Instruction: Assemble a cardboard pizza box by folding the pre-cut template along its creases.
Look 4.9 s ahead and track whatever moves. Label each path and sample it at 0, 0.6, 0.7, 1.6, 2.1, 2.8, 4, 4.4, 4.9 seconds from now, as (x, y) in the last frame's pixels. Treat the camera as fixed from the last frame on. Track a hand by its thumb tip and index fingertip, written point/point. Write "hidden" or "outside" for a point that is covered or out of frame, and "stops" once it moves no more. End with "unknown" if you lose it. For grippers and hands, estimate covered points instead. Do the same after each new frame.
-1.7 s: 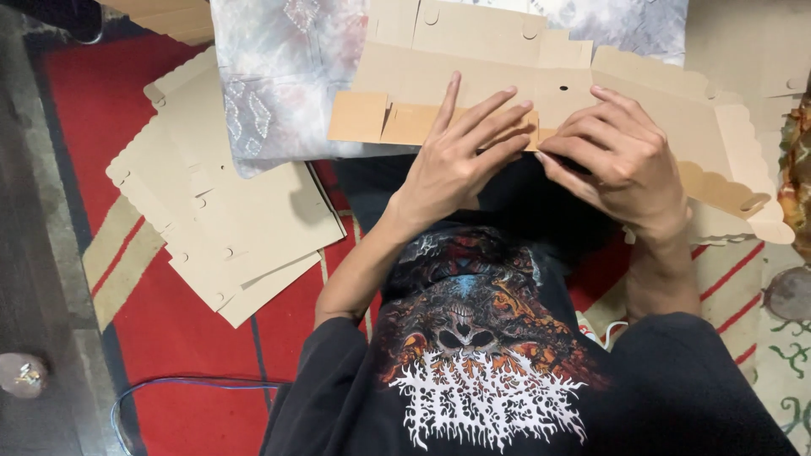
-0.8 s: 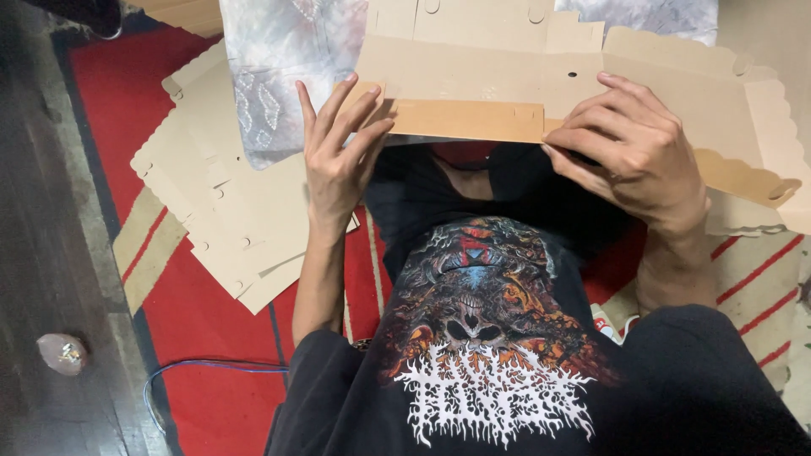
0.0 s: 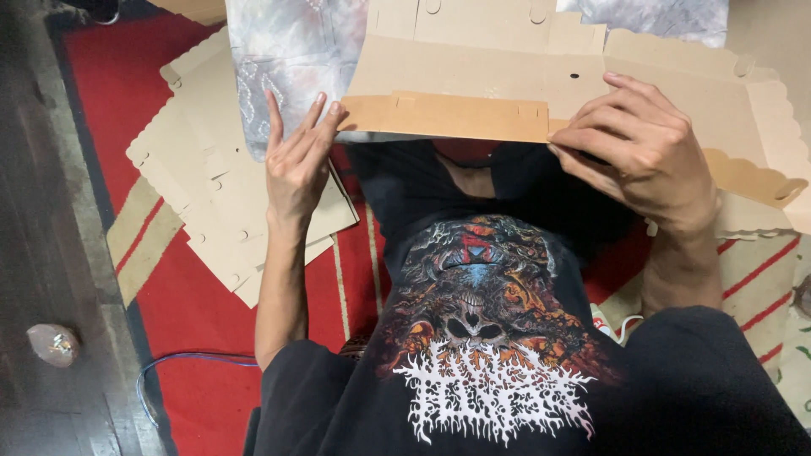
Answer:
pre-cut cardboard pizza box template: (568, 84) (569, 83) (568, 82) (583, 76) (585, 73) (584, 78) (597, 65) (604, 60) (611, 63)
left hand: (331, 130)/(339, 106) (540, 151)/(548, 127) (544, 144)/(549, 135) (395, 118)/(399, 112) (388, 126)/(398, 117) (495, 150)/(488, 114) (424, 119)/(430, 111) (397, 108)/(396, 107) (313, 104)/(318, 107)
right hand: (547, 147)/(556, 138) (548, 140)/(557, 135) (547, 140)/(558, 135) (554, 139)/(567, 137) (557, 143)/(569, 137) (550, 134)/(562, 131) (579, 129)/(578, 133) (580, 119)/(583, 129) (589, 117)/(598, 121)

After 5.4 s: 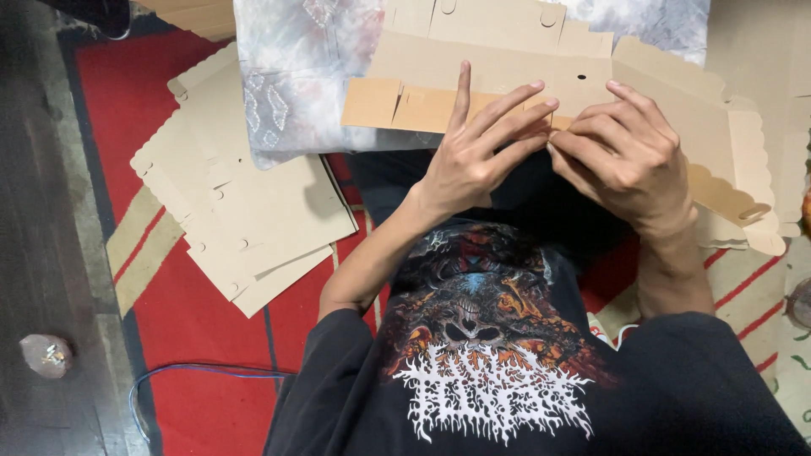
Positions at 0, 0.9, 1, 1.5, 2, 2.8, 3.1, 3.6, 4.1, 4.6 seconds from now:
pre-cut cardboard pizza box template: (575, 85) (575, 86) (573, 88) (573, 89) (570, 85) (588, 78) (596, 75) (589, 81) (574, 93) (576, 99)
left hand: (542, 146)/(552, 135) (401, 126)/(408, 118) (388, 136)/(409, 124) (318, 121)/(322, 99) (540, 131)/(555, 111) (434, 111)/(438, 105) (412, 113)/(422, 107) (374, 134)/(384, 118) (501, 157)/(499, 128) (513, 155)/(530, 139)
right hand: (552, 135)/(555, 138) (556, 143)/(565, 140) (559, 140)/(570, 140) (557, 135)/(569, 130) (549, 132)/(555, 125) (565, 127)/(576, 122) (573, 126)/(586, 124) (578, 134)/(588, 127) (555, 149)/(566, 136) (554, 157)/(558, 151)

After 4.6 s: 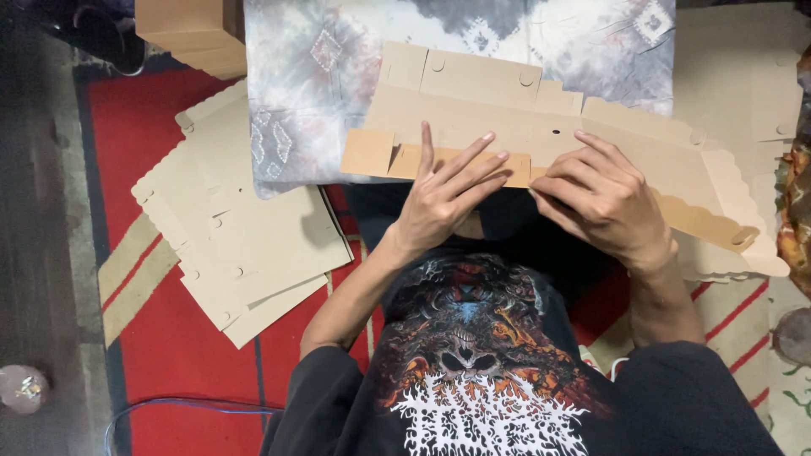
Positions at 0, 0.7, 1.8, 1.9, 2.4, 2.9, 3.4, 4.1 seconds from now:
left hand: (495, 188)/(510, 173) (396, 181)/(414, 166) (510, 179)/(516, 172) (492, 178)/(497, 169) (399, 161)/(405, 158) (368, 180)/(377, 165) (478, 187)/(479, 173) (479, 177)/(486, 170)
right hand: (533, 190)/(536, 185) (545, 186)/(554, 181) (532, 182)/(541, 178) (533, 183)/(542, 178) (537, 177)/(547, 173) (543, 178)/(553, 174) (526, 176)/(536, 173) (535, 181)/(543, 181)

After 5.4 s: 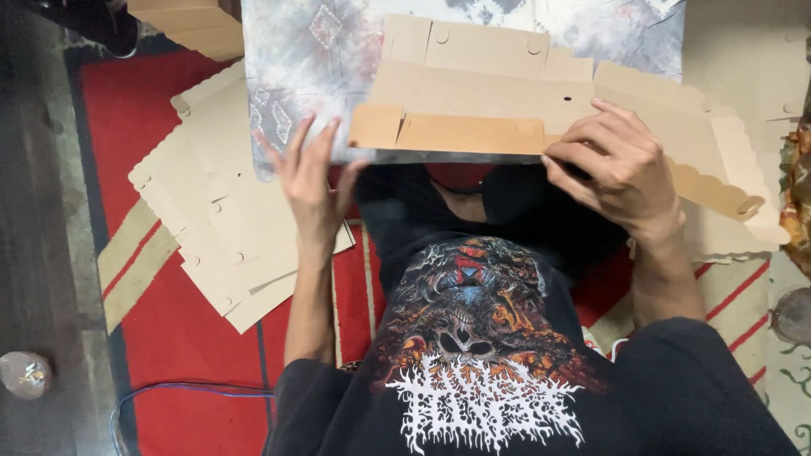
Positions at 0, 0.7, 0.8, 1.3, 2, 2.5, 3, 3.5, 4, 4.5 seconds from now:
left hand: (370, 158)/(335, 125) (483, 150)/(498, 135) (458, 148)/(467, 131) (390, 144)/(404, 140) (508, 162)/(504, 147) (469, 153)/(477, 139) (389, 146)/(401, 141) (295, 136)/(301, 134) (531, 166)/(541, 153) (397, 141)/(401, 139)

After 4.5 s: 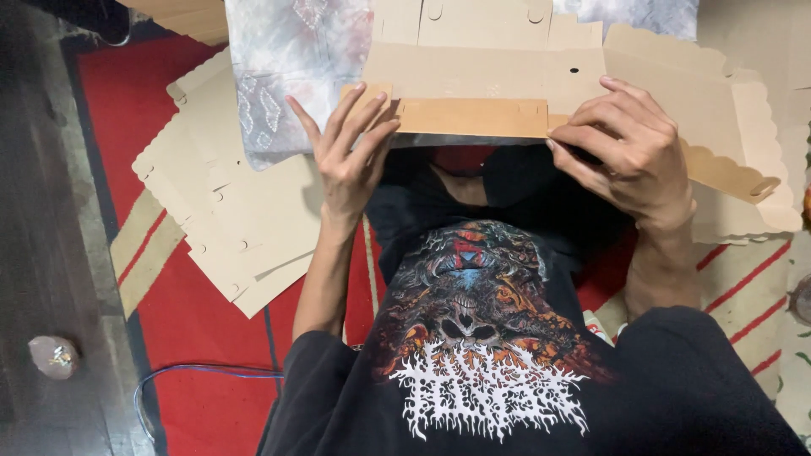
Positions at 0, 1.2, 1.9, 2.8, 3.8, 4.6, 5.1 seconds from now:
pre-cut cardboard pizza box template: (568, 79) (551, 84) (564, 78) (548, 88) (545, 91) (556, 80) (545, 90)
left hand: (395, 125)/(398, 123) (536, 134)/(537, 126) (394, 126)/(393, 126) (460, 142)/(447, 125) (373, 140)/(384, 132) (283, 133)/(285, 131) (525, 148)/(529, 142)
right hand: (546, 137)/(558, 135) (537, 137)/(546, 133) (551, 136)/(562, 131) (539, 140)/(552, 133) (541, 148)/(550, 143) (555, 128)/(566, 123) (531, 147)/(539, 141)

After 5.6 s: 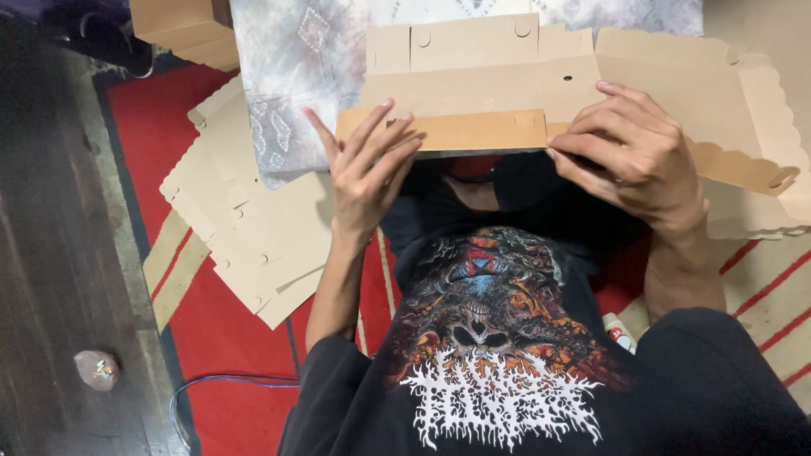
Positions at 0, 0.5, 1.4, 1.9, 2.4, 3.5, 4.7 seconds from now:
pre-cut cardboard pizza box template: (561, 86) (558, 88) (542, 90) (559, 81) (571, 75) (552, 81) (569, 76)
left hand: (422, 148)/(422, 142) (391, 152)/(395, 148) (510, 154)/(502, 128) (471, 150)/(474, 138) (397, 141)/(399, 140) (531, 136)/(539, 128) (383, 144)/(401, 131)
right hand: (545, 148)/(557, 144) (548, 144)/(560, 141) (527, 146)/(537, 141) (542, 149)/(555, 144) (553, 138)/(565, 136) (541, 139)/(552, 134) (564, 133)/(574, 133)

